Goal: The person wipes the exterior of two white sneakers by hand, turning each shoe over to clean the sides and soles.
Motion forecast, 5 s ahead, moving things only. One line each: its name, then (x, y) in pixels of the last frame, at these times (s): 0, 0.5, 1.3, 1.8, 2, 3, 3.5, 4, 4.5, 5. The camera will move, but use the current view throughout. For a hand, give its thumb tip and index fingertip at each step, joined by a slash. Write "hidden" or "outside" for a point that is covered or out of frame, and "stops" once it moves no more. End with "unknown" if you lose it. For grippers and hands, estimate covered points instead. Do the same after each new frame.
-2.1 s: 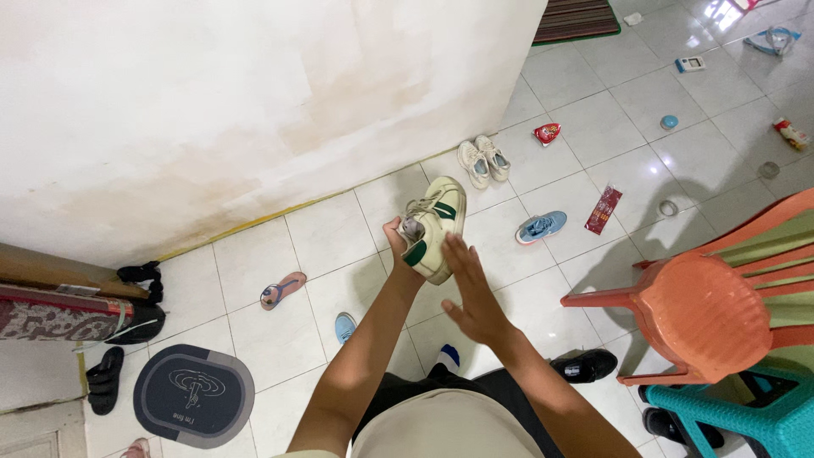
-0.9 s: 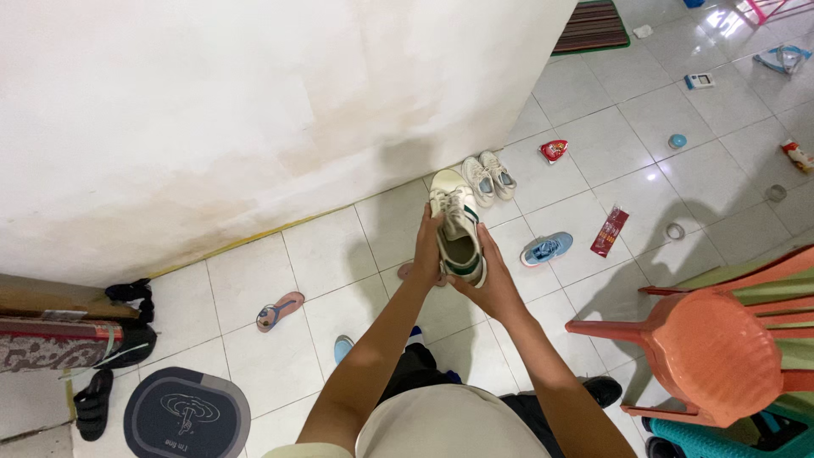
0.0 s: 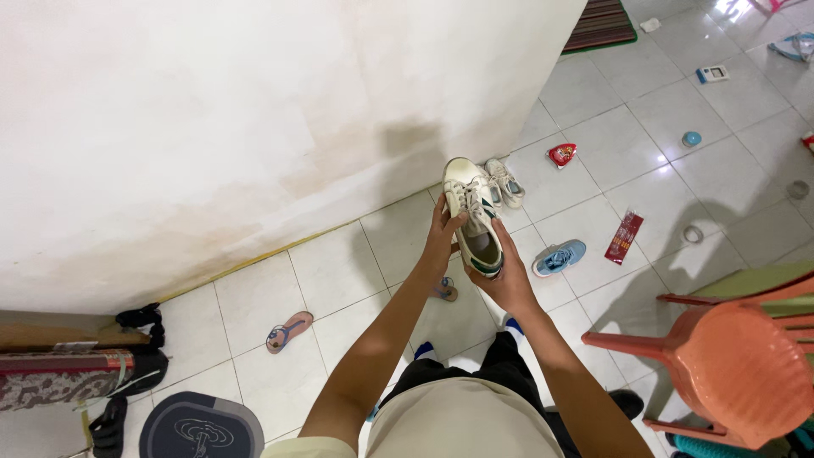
white sneaker with green stripes: (472, 216) (500, 186) (516, 178) (507, 189) (505, 192) (494, 212) (481, 225) (470, 219) (469, 213) (466, 209)
left hand: (464, 215)/(442, 195) (500, 216)/(469, 189) (512, 220)/(484, 199) (499, 234)/(480, 214) (499, 233)/(481, 216) (505, 243)/(479, 229) (487, 247)/(467, 239) (475, 234)/(459, 228) (475, 229)/(458, 222) (475, 227)/(461, 218)
right hand: (467, 272)/(496, 218) (497, 240)/(514, 198) (509, 237)/(523, 193) (501, 251)/(515, 206) (498, 250)/(513, 209) (490, 257)/(498, 228) (478, 256)/(486, 231) (467, 243)/(475, 222) (468, 239)/(477, 220) (472, 234)/(474, 219)

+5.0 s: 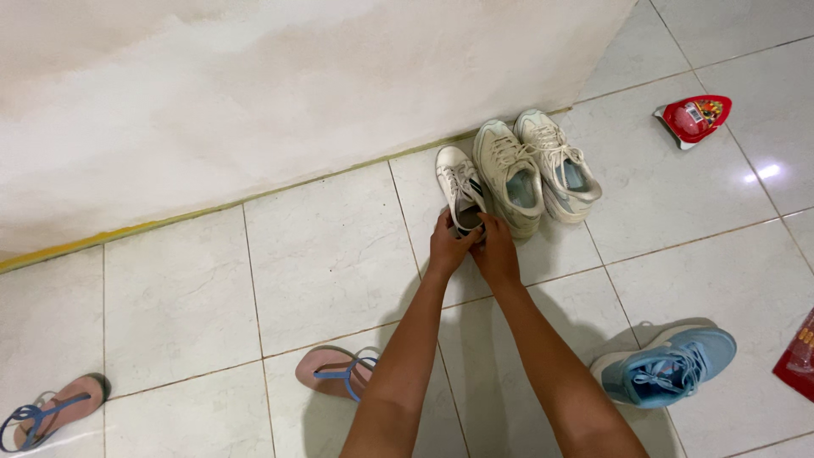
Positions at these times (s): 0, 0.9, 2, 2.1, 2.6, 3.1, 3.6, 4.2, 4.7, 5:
white sneaker with green stripes: (460, 187) (461, 184) (449, 107) stops
left hand: (480, 230)/(456, 206) (481, 230)/(446, 209) (410, 174)/(419, 173) (389, 144)/(404, 145) unknown
right hand: (471, 243)/(481, 213) (470, 238)/(488, 210) (525, 220)/(516, 217) (532, 202)/(527, 201) (448, 106)/(463, 128) (211, 49)/(258, 71) unknown

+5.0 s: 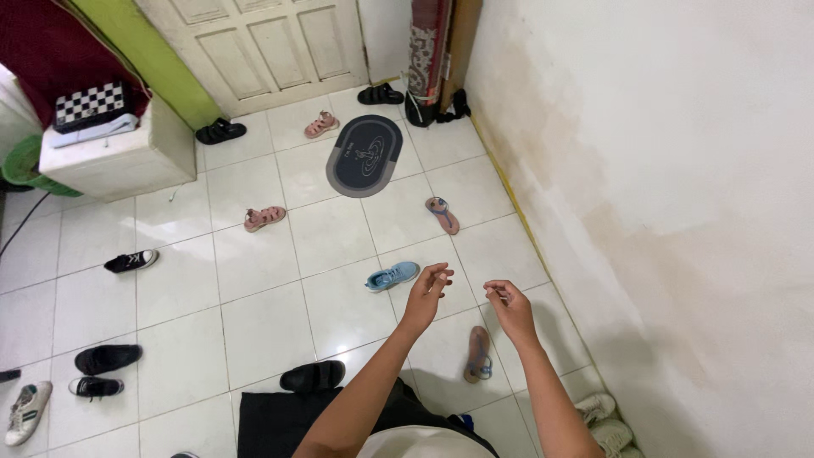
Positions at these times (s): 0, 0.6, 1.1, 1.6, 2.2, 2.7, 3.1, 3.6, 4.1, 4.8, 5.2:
left hand: (444, 275)/(447, 266) (373, 265)/(378, 257) (318, 267)/(323, 257) (290, 262)/(292, 253) (279, 236)/(279, 230) (244, 244)/(243, 237) (211, 265)/(209, 257) (155, 276)/(153, 269) (69, 284)/(68, 277) (15, 358)/(15, 352) (29, 351)/(32, 347)
right hand: (489, 289)/(485, 285) (422, 272)/(419, 271) (374, 257)/(372, 255) (343, 237)/(340, 237) (324, 201)/(321, 203) (281, 193)/(279, 196) (247, 211)/(244, 214) (192, 224)/(190, 227) (108, 236)/(107, 240) (47, 281)/(46, 285) (50, 282)/(51, 287)

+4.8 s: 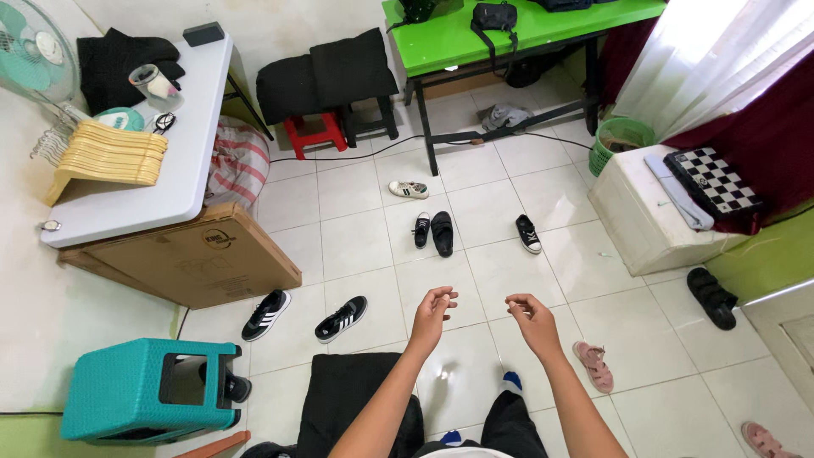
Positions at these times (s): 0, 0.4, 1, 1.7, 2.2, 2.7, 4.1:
left hand: (445, 297)/(451, 291) (450, 296)/(454, 292) (472, 256)/(474, 252) (459, 218)/(461, 215) (441, 196)/(444, 194) (434, 186)/(437, 184) (440, 164)/(441, 164)
right hand: (513, 305)/(509, 301) (511, 297)/(506, 295) (528, 252)/(522, 251) (506, 215)/(502, 215) (485, 197)/(481, 197) (477, 182)/(474, 183) (470, 156)/(468, 158)

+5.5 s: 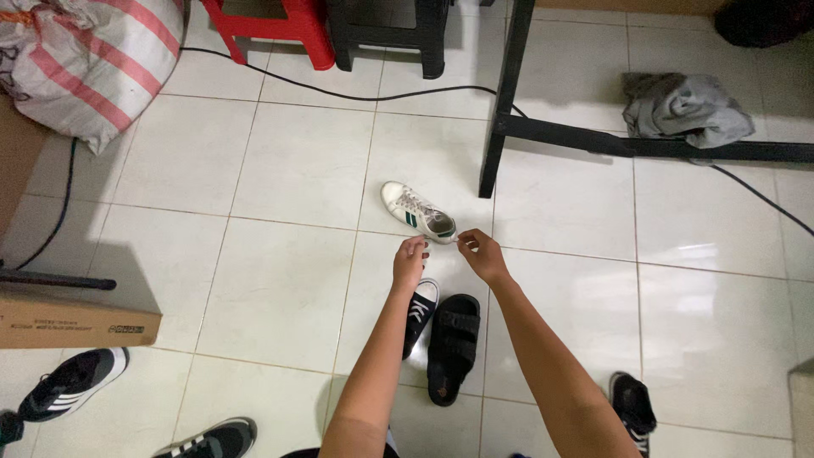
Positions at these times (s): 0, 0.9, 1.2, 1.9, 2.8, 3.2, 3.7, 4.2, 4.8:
white sneaker with green stripes: (418, 212) (417, 225) (418, 225) (400, 238) (361, 281) (329, 317) (290, 326) (275, 335) (288, 237)
left hand: (422, 241)/(424, 238) (438, 237)/(429, 250) (443, 241)/(419, 239) (404, 254)/(389, 242) (309, 339)/(354, 315) (214, 429)/(299, 395) outside/(244, 441) outside/(246, 432) (184, 393)/(274, 316)
right hand: (460, 244)/(461, 238) (440, 254)/(456, 221) (443, 255)/(451, 236) (418, 274)/(432, 250) outside/(351, 427) outside outside (133, 313)/(156, 62) outside

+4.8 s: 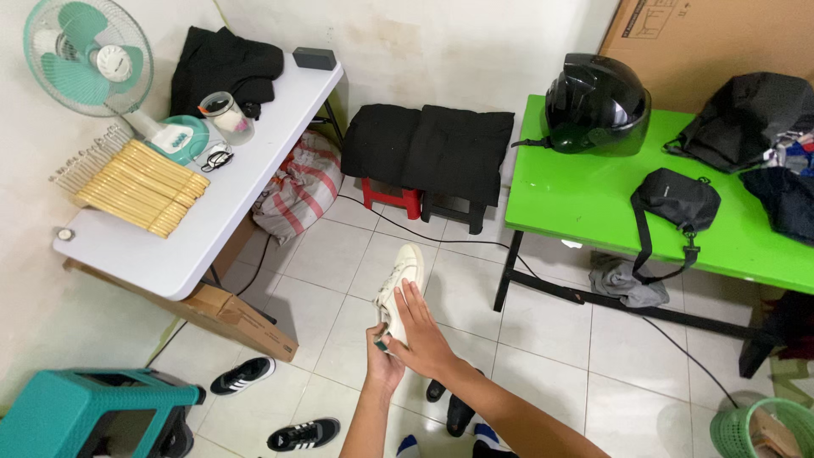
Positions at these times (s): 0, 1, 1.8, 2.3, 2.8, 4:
white sneaker with green stripes: (401, 293) (373, 365) (292, 455) outside outside outside
left hand: (378, 323)/(400, 312) (355, 384)/(355, 377) outside outside outside outside
right hand: (386, 337)/(398, 287) (396, 398)/(383, 348) (331, 425)/(322, 393) outside/(257, 452) outside outside

